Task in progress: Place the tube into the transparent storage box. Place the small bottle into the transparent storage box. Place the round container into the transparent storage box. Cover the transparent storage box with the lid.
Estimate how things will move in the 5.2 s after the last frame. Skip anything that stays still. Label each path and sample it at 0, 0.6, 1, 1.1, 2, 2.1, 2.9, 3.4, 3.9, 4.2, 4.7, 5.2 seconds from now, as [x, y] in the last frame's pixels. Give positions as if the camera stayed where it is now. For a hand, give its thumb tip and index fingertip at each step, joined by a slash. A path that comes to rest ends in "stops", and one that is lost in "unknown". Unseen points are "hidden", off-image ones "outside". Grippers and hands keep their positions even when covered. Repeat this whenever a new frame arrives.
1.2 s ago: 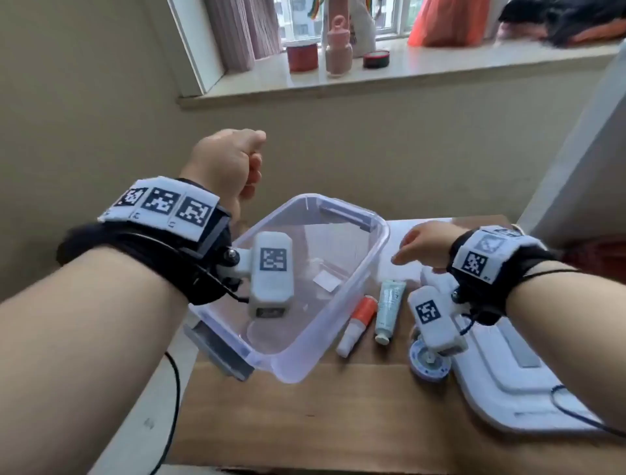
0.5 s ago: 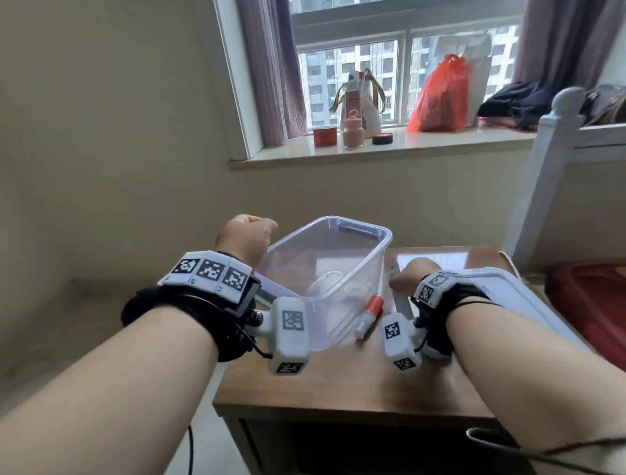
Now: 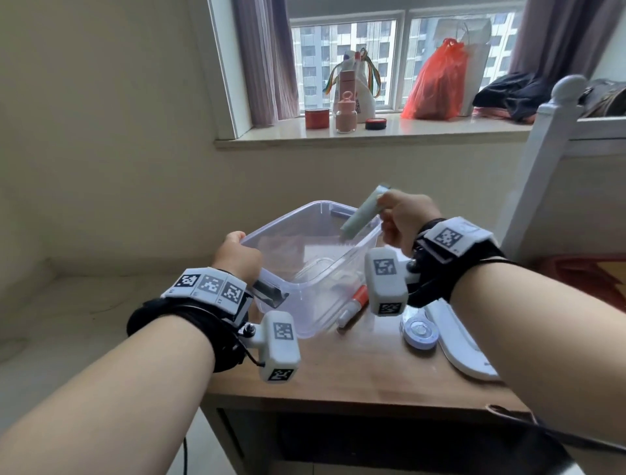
pale green tube: [363, 214] [354, 325] stops
small red and white bottle: [353, 306] [353, 302] [382, 271] [400, 246] [307, 296] stops
round lavender container: [421, 332] [421, 332] [421, 332] [421, 332] [404, 313] [410, 262] [304, 333] stops
white box lid with handle: [469, 338] [469, 338] [469, 338] [469, 338] [469, 338] [469, 338] [485, 306] [456, 216] [323, 236] [330, 250] [341, 253] [346, 256]
transparent storage box: [308, 266] [311, 265] [312, 265] [311, 265] [313, 264] [314, 265] [331, 273] [340, 277] [340, 298] [344, 298] [350, 299] [353, 300]
left hand: [249, 257]/[243, 234] [249, 255]/[242, 232] [245, 255]/[240, 231] [245, 255]/[240, 231] [243, 263]/[234, 236] [245, 262]/[236, 235] [262, 259]/[255, 236] [268, 259]/[268, 235] [229, 215]/[256, 245] [276, 250]/[266, 254] [287, 245]/[273, 260] [290, 253]/[269, 264]
right hand: [376, 206]/[378, 210] [367, 309]/[356, 290] [395, 281]/[392, 270] [406, 262]/[401, 249] [399, 308]/[412, 303] [395, 265]/[411, 257] [415, 326]/[441, 321] [447, 238]/[458, 248] [385, 270]/[377, 258] [395, 272]/[382, 264] [393, 296]/[392, 268] [388, 294]/[398, 270]

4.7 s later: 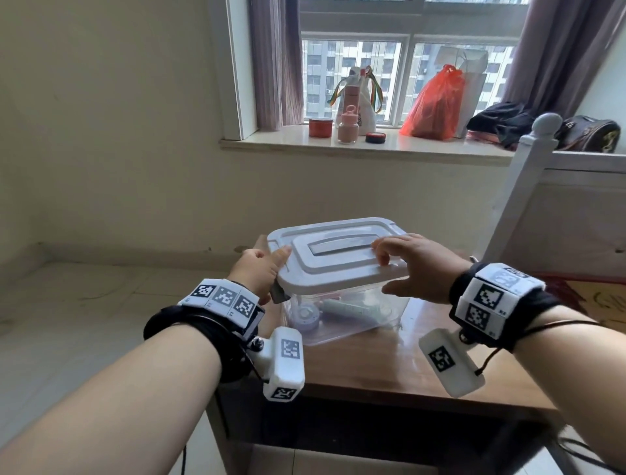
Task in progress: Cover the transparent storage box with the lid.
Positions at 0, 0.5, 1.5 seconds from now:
white box lid with handle: [339, 251] [344, 254] [362, 252]
left hand: [290, 242]/[274, 256] [292, 249]/[271, 258] [286, 256]/[288, 235]
right hand: [382, 293]/[383, 268] [378, 292]/[388, 271] [408, 267]/[411, 277]

